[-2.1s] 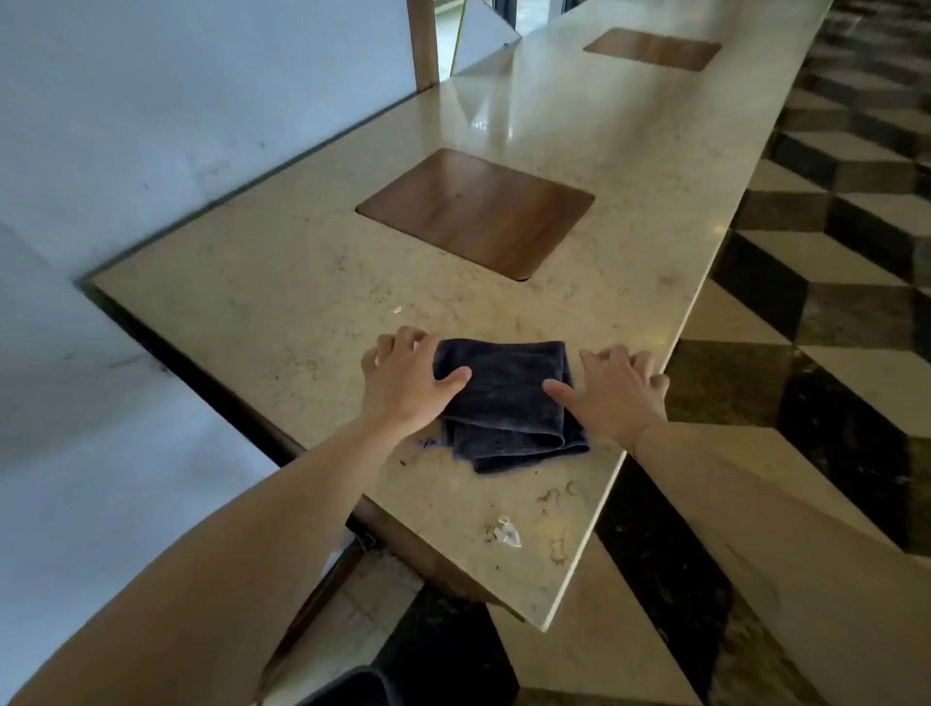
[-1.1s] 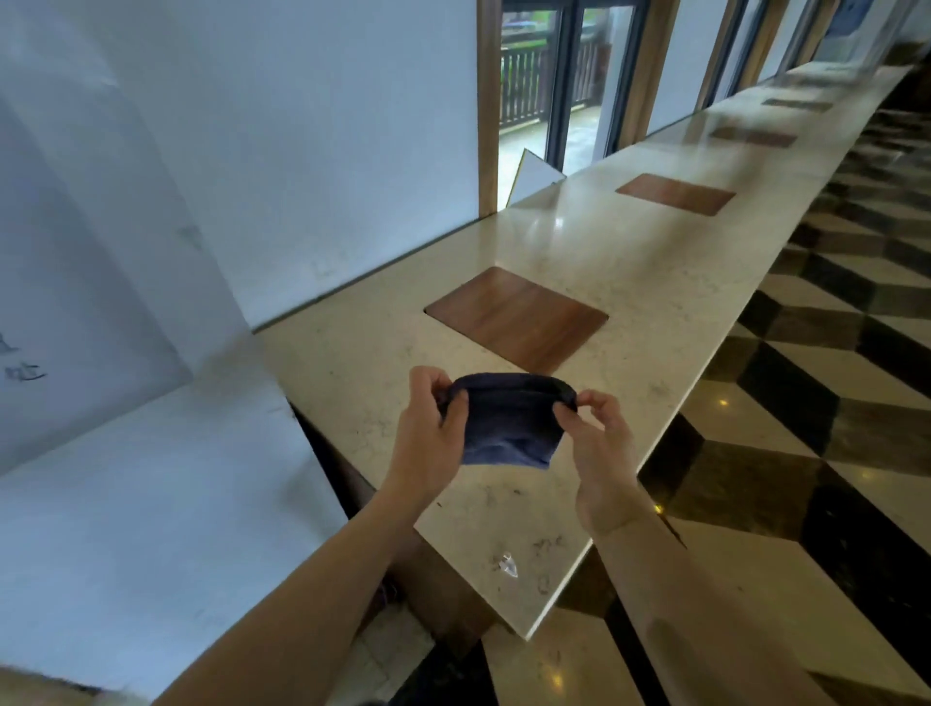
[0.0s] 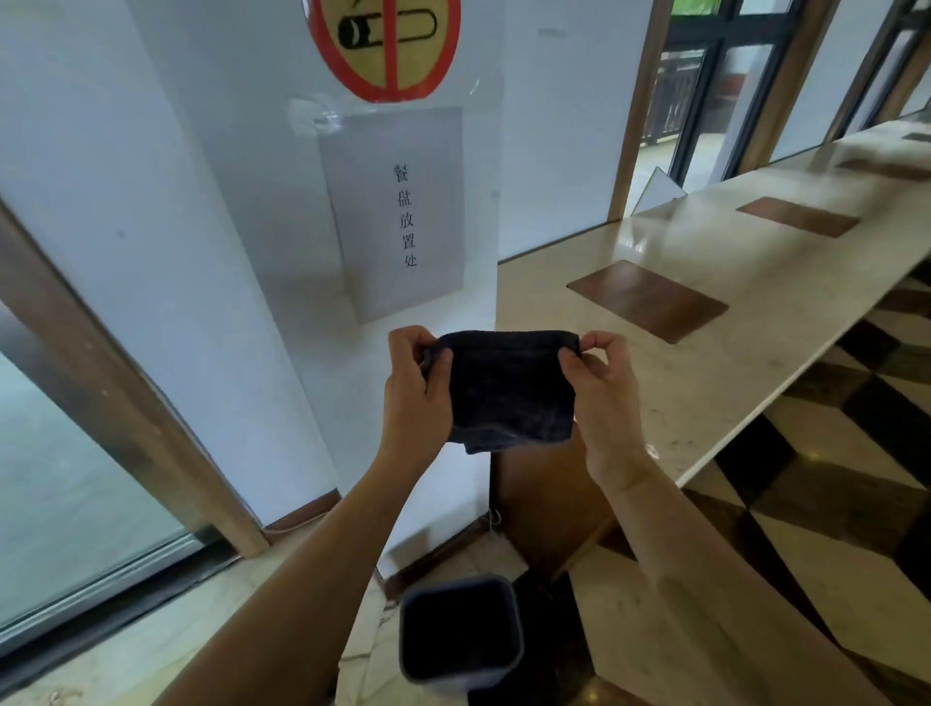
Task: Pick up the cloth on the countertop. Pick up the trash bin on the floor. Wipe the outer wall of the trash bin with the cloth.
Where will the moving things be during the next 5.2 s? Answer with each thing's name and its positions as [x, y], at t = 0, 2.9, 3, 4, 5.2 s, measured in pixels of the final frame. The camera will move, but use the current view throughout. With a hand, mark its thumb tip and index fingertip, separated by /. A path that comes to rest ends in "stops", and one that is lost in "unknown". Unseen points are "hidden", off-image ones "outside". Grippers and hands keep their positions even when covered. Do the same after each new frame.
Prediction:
dark blue cloth: [506, 389] hidden hidden outside outside
gray plastic trash bin: [460, 633] [465, 626] [467, 634] [462, 657] [451, 653]
left hand: [437, 354]/[428, 348] [471, 652]/[458, 653] [472, 647]/[459, 650] [479, 656]/[468, 665] [462, 649]/[450, 652]

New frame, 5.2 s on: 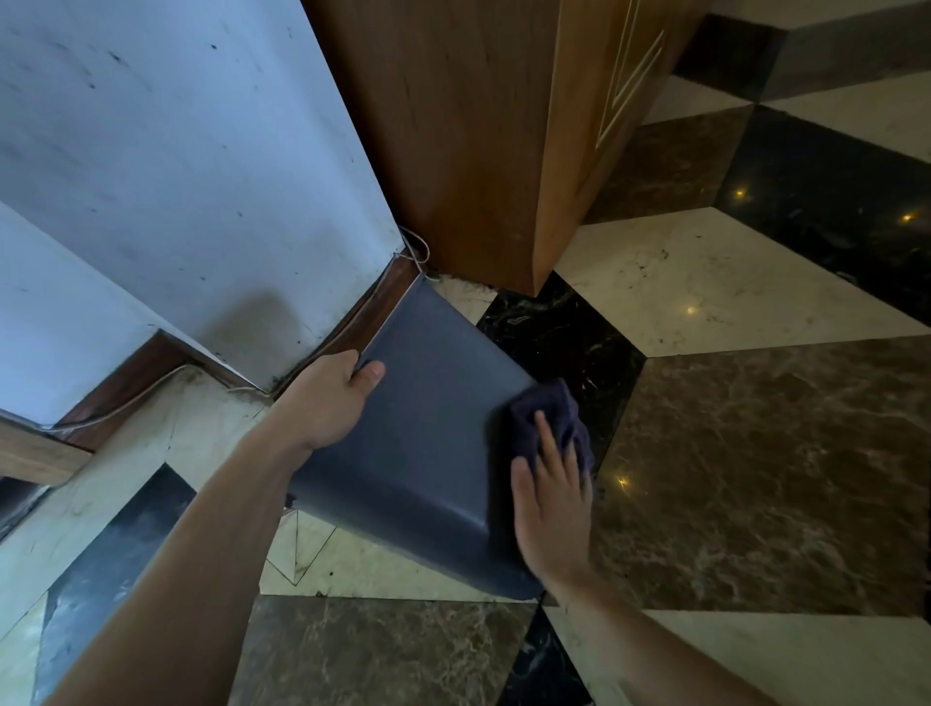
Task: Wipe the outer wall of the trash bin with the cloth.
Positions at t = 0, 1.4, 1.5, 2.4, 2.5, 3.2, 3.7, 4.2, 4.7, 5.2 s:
dark blue cloth: [544, 434] [538, 432] [541, 433] [603, 406] [590, 410] [546, 333] [536, 343] [598, 390] [558, 367] [588, 432]
gray plastic trash bin: [425, 444] [447, 454] [451, 457] [472, 375] [456, 383] [482, 388] [474, 373] [474, 374] [466, 380] [476, 386]
left hand: [383, 356]/[370, 384] [462, 272]/[430, 313] [471, 273]/[438, 312] [397, 317]/[393, 295] [413, 319]/[385, 288] [447, 329]/[435, 252] [428, 310]/[404, 248] [434, 321]/[410, 257] [413, 326]/[389, 267] [405, 338]/[396, 283]
right hand: [511, 464]/[510, 420] [507, 440]/[529, 391] [518, 442]/[535, 393] [625, 370]/[633, 338] [611, 375]/[612, 344] [488, 367]/[492, 306] [500, 334]/[505, 285] [529, 376]/[535, 334] [523, 338]/[525, 300] [602, 379]/[593, 379]

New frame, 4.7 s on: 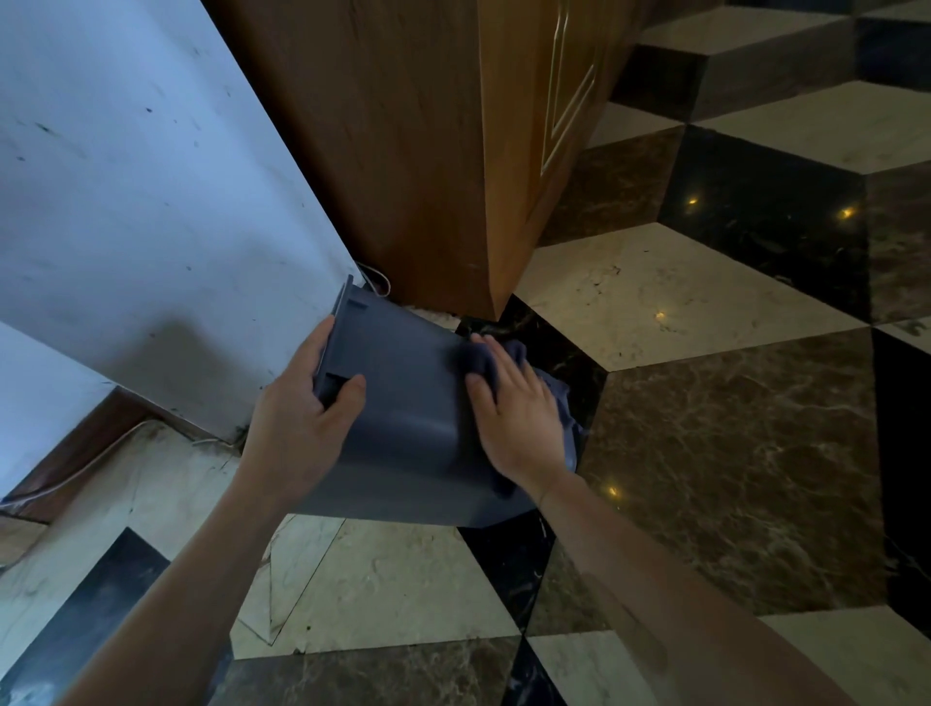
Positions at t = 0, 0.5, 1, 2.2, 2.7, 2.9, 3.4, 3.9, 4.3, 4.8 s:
dark blue cloth: [512, 396] [551, 455] [540, 469] [566, 447] [543, 459] [498, 467] [506, 421] [582, 454] [463, 443] [550, 428]
gray plastic trash bin: [419, 419] [428, 424] [412, 430] [448, 434] [474, 431] [484, 427] [479, 434] [475, 437] [481, 446] [455, 447]
left hand: [360, 371]/[333, 314] [353, 384]/[340, 330] [392, 261]/[332, 279] [375, 370]/[352, 408] [397, 390]/[382, 430] [397, 402]/[386, 440] [397, 404]/[387, 442] [404, 404]/[396, 447] [393, 410]/[398, 446] [374, 409]/[376, 445]
right hand: [474, 370]/[475, 333] [559, 401]/[552, 401] [535, 452]/[545, 432] [594, 427]/[573, 422] [529, 466]/[519, 427] [448, 464]/[454, 411] [447, 387]/[461, 343] [545, 427]/[570, 396] [405, 468]/[410, 406] [519, 411]/[528, 379]

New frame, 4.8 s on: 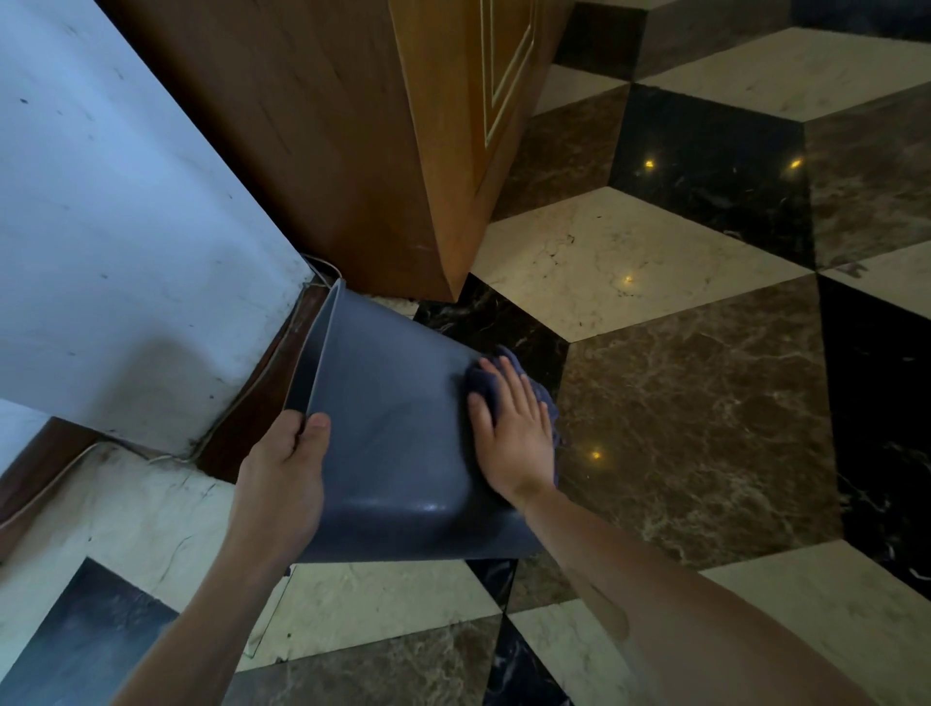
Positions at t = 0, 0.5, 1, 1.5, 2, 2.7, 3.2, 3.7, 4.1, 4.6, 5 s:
dark blue cloth: [509, 408] [524, 413] [526, 414] [551, 427] [545, 441] [374, 376] [426, 361] [516, 384] [374, 363] [501, 368] [502, 412]
gray plastic trash bin: [407, 440] [403, 440] [423, 443] [398, 378] [382, 411] [416, 419] [383, 414] [379, 415] [419, 412] [367, 415] [356, 444]
left hand: [317, 410]/[323, 448] [338, 347]/[338, 387] [354, 280]/[336, 289] [307, 308]/[296, 335] [273, 318]/[284, 362] [284, 367]/[322, 387] [262, 371]/[277, 417] [260, 367]/[274, 414] [291, 371]/[317, 393] [237, 383]/[256, 427] [231, 303]/[252, 353]
right hand: [476, 394]/[484, 359] [510, 416]/[526, 385] [518, 421]/[527, 393] [573, 375]/[566, 364] [558, 398]/[549, 389] [316, 416]/[315, 348] [393, 369]/[394, 322] [484, 386]/[477, 356] [324, 391]/[319, 331] [489, 364]/[489, 337] [495, 422]/[507, 388]

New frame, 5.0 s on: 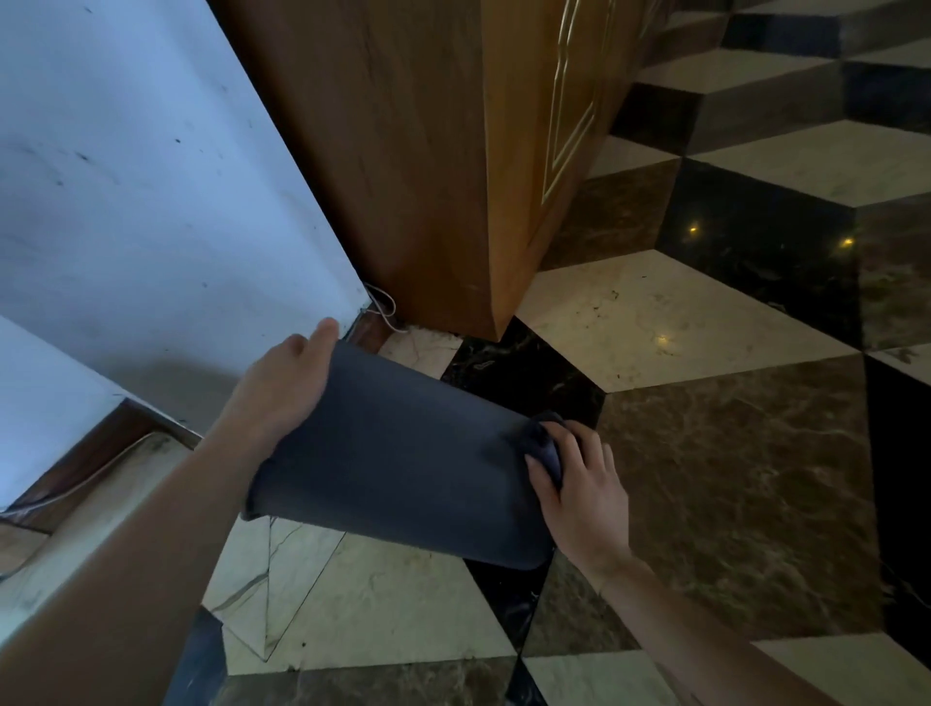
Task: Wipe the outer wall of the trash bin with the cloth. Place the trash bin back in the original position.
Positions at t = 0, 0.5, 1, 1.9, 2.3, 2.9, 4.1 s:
dark blue cloth: [541, 448] [525, 527] [559, 478] [541, 354] [528, 383] [531, 409] [422, 185]
gray plastic trash bin: [407, 459] [392, 479] [425, 480] [416, 383] [413, 399] [415, 415] [423, 423]
left hand: [324, 319]/[328, 364] [343, 350]/[330, 365] [361, 385]/[337, 407] [282, 469]/[250, 395] [250, 466]/[238, 422] [263, 488]/[254, 447] [305, 61]/outside
right hand: [534, 456]/[548, 426] [509, 527]/[505, 507] [556, 408]/[555, 418] [492, 321]/[507, 320] [485, 348]/[492, 342] [487, 367]/[495, 364] [284, 155]/[287, 141]

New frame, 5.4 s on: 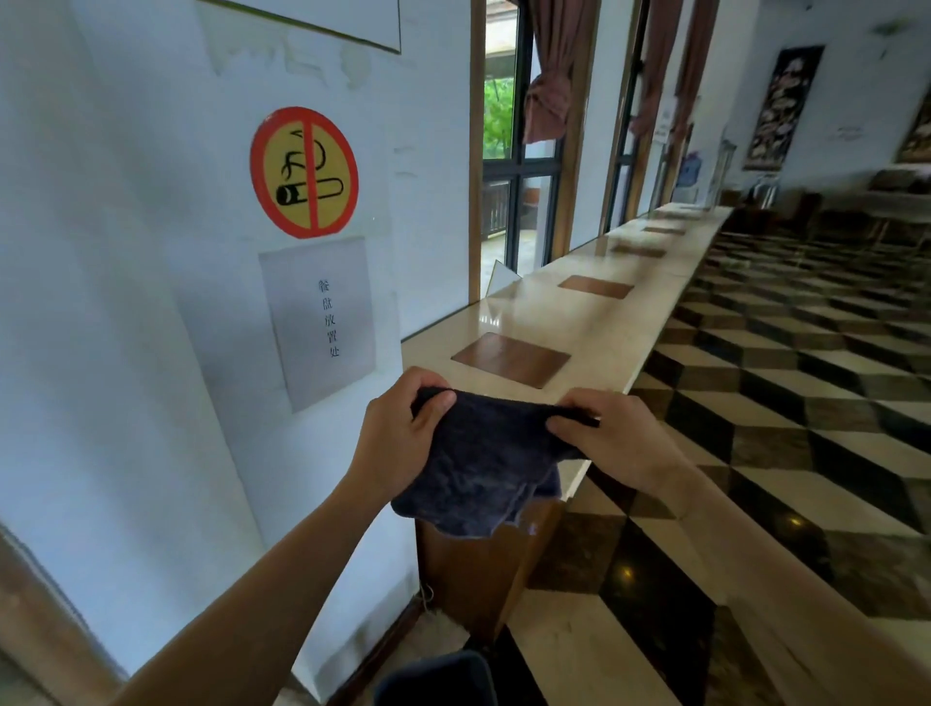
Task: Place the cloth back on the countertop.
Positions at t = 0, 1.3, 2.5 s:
dark blue cloth: [487, 460] [575, 362] [537, 428]
left hand: [447, 390]/[448, 390] [550, 332]/[558, 327] [519, 402]/[519, 401]
right hand: [552, 415]/[549, 425] [618, 333]/[613, 332] [561, 400]/[561, 404]

